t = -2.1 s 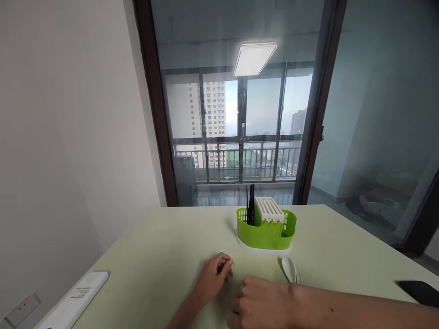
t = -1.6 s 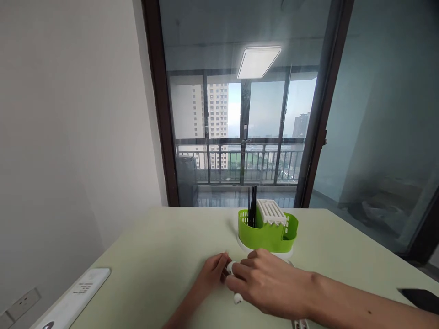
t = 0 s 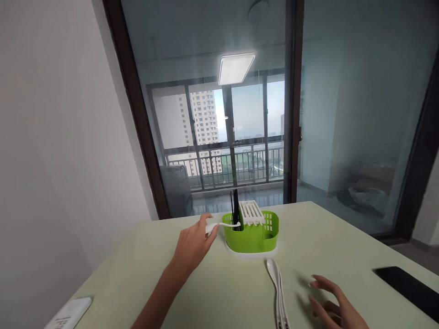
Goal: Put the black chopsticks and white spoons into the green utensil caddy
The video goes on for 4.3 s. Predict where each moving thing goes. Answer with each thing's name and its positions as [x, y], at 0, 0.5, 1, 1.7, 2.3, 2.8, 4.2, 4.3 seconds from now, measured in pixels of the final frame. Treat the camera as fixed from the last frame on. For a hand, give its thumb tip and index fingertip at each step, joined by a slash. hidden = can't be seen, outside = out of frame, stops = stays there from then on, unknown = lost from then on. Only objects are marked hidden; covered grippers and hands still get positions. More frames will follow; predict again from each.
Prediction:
white spoon: [221, 225] [234, 222] [237, 225] stops
white spoon: [276, 288] [276, 288] [276, 288] [276, 288] [276, 288] [278, 289] [237, 296] [233, 282]
left hand: [216, 227]/[212, 221] [235, 222]/[229, 220] [239, 230]/[232, 224] [230, 242]/[229, 222] [270, 269]/[262, 262] [282, 271]/[269, 263] [248, 265]/[253, 265] [246, 256]/[251, 257]

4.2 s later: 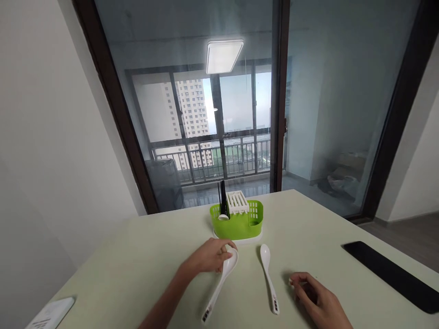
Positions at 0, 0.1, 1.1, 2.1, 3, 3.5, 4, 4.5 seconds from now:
white spoon: [221, 283] [216, 271] [213, 208] [219, 215] stops
white spoon: [268, 275] [268, 275] [268, 275] [268, 275] [279, 258] [229, 182] [218, 197] [217, 202]
left hand: [233, 253]/[238, 253] [231, 245]/[236, 245] [209, 207]/[212, 206] [212, 236]/[212, 224] [272, 262]/[269, 262] [212, 175]/[213, 173] [204, 193]/[207, 191] [208, 203]/[210, 204]

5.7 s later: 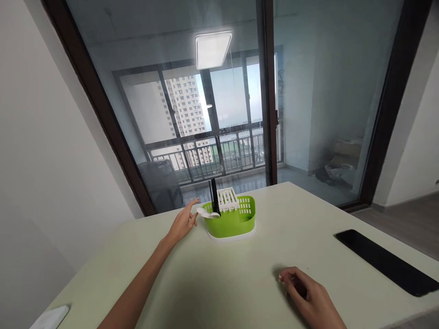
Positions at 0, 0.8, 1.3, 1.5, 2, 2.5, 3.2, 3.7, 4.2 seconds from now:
green utensil caddy: [230, 217] [230, 217] [232, 217] [235, 216] [251, 208] [265, 202] stops
white spoon: [201, 210] [175, 223] stops
left hand: [198, 214]/[199, 200] [180, 249]/[183, 246] [181, 260]/[185, 260] [181, 262]/[186, 261] [181, 263]/[186, 262] [181, 263]/[185, 263] [179, 263]/[183, 262] [177, 265]/[181, 265] [188, 245]/[191, 244]
right hand: [284, 281]/[282, 283] [271, 262]/[266, 247] [247, 233]/[249, 219] [250, 229]/[252, 216] [266, 219]/[268, 208] [278, 212]/[280, 203] [257, 242]/[252, 232] [234, 240]/[231, 244] [235, 244]/[233, 247]

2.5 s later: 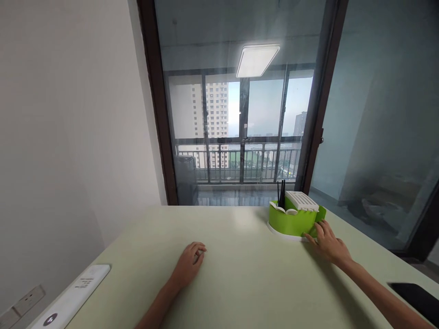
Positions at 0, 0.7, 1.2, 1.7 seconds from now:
left hand: [202, 254]/[206, 254] [202, 252]/[205, 253] [201, 254]/[202, 255] [210, 238]/[212, 238]
right hand: [308, 232]/[311, 223] [283, 257]/[277, 245] [257, 247]/[254, 250] [258, 251]/[255, 254]

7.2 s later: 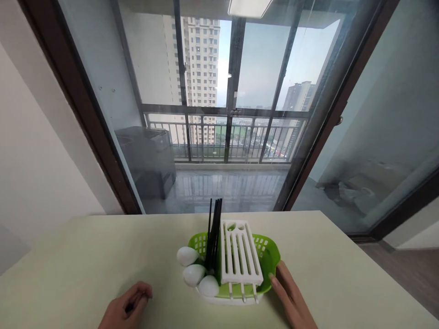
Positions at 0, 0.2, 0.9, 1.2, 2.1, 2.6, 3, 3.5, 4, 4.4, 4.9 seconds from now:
green utensil caddy: [235, 265] [235, 266] [236, 269] [236, 270] [239, 277] stops
bunch of black chopsticks: [213, 237] [213, 237] [213, 237] [213, 237] [146, 205] outside outside outside outside stops
left hand: [149, 296]/[148, 303] [150, 299]/[149, 303] [160, 254]/[158, 252] [205, 213]/[203, 207] [115, 186]/[119, 185] [112, 273]/[111, 279] [107, 315]/outside [98, 322]/outside [121, 303]/[117, 279] [205, 318]/[208, 245] [220, 293]/[215, 267]
right hand: [273, 275]/[269, 255] [272, 274]/[268, 256] [268, 276]/[263, 254] [267, 274]/[262, 252] [268, 272]/[262, 252] [279, 276]/[276, 254] [285, 272]/[285, 255] [283, 276]/[283, 258] [280, 275]/[280, 257] [279, 274]/[279, 257] [276, 275]/[275, 257]

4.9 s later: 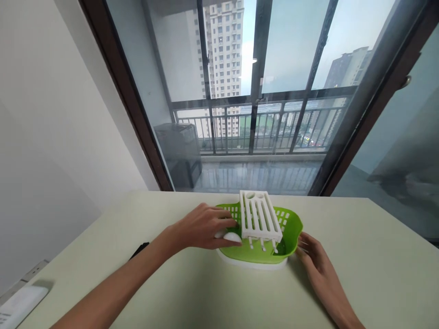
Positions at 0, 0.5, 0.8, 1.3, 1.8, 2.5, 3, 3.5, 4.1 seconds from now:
white spoon: [233, 238] [234, 237] [218, 211] [167, 243] [135, 308] [143, 311] [150, 301] [148, 290] [148, 290]
white spoon: [220, 235] [222, 231] [224, 228] [162, 264] [118, 323] [121, 317] [126, 301] stops
white spoon: [217, 219] [222, 221] [226, 222] [169, 258] [151, 281] [146, 297] stops
left hand: [240, 247]/[236, 230] [240, 239]/[233, 230] [222, 211]/[218, 207] [172, 221]/[160, 241] [169, 261]/[145, 270] [174, 269]/[153, 276] [172, 263]/[170, 260] [159, 234]/[165, 225] [309, 274]/[284, 223]

